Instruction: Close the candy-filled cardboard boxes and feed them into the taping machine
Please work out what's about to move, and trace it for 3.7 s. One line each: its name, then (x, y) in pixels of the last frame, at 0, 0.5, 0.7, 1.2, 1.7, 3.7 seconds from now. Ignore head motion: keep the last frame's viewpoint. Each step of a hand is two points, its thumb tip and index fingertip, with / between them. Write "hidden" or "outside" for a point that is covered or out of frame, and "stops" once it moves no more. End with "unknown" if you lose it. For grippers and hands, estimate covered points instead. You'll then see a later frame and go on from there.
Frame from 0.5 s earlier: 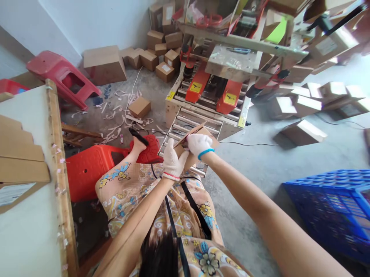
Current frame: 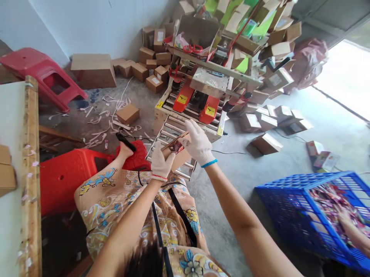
candy-filled cardboard box: (177, 152) (185, 151) (184, 151) (186, 150) (186, 150) hidden
left hand: (172, 153)/(158, 141) (180, 163)/(178, 160) (176, 150)/(176, 146) (183, 149)/(181, 139) (183, 149)/(182, 139) (141, 160)/(144, 156)
right hand: (183, 141)/(183, 125) (187, 151)/(188, 139) (186, 147)/(190, 134) (191, 143)/(191, 132) (191, 145)/(194, 132) unknown

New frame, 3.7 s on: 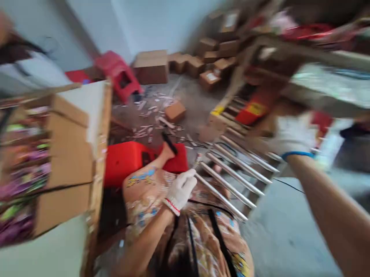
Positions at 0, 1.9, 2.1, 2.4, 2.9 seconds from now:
candy-filled cardboard box: (40, 209) (246, 171) (249, 175) (242, 175) (253, 175)

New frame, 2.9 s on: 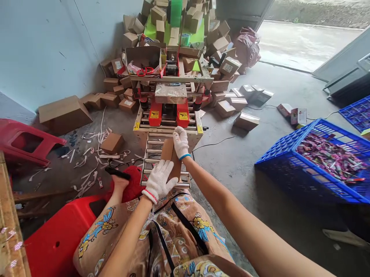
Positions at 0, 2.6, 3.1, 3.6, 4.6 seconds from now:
candy-filled cardboard box: hidden (154, 173) (166, 166) (166, 167) (171, 166)
right hand: (168, 135)/(171, 129) (158, 156)/(161, 145) (171, 153)/(170, 151) (166, 155)/(166, 151) (167, 172)/(162, 161)

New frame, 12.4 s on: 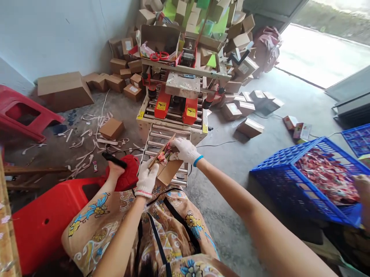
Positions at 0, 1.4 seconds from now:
candy-filled cardboard box: (165, 162) (174, 166)
left hand: (159, 165)/(153, 161) (170, 181)/(157, 164)
right hand: (171, 157)/(170, 145) (172, 167)/(168, 156)

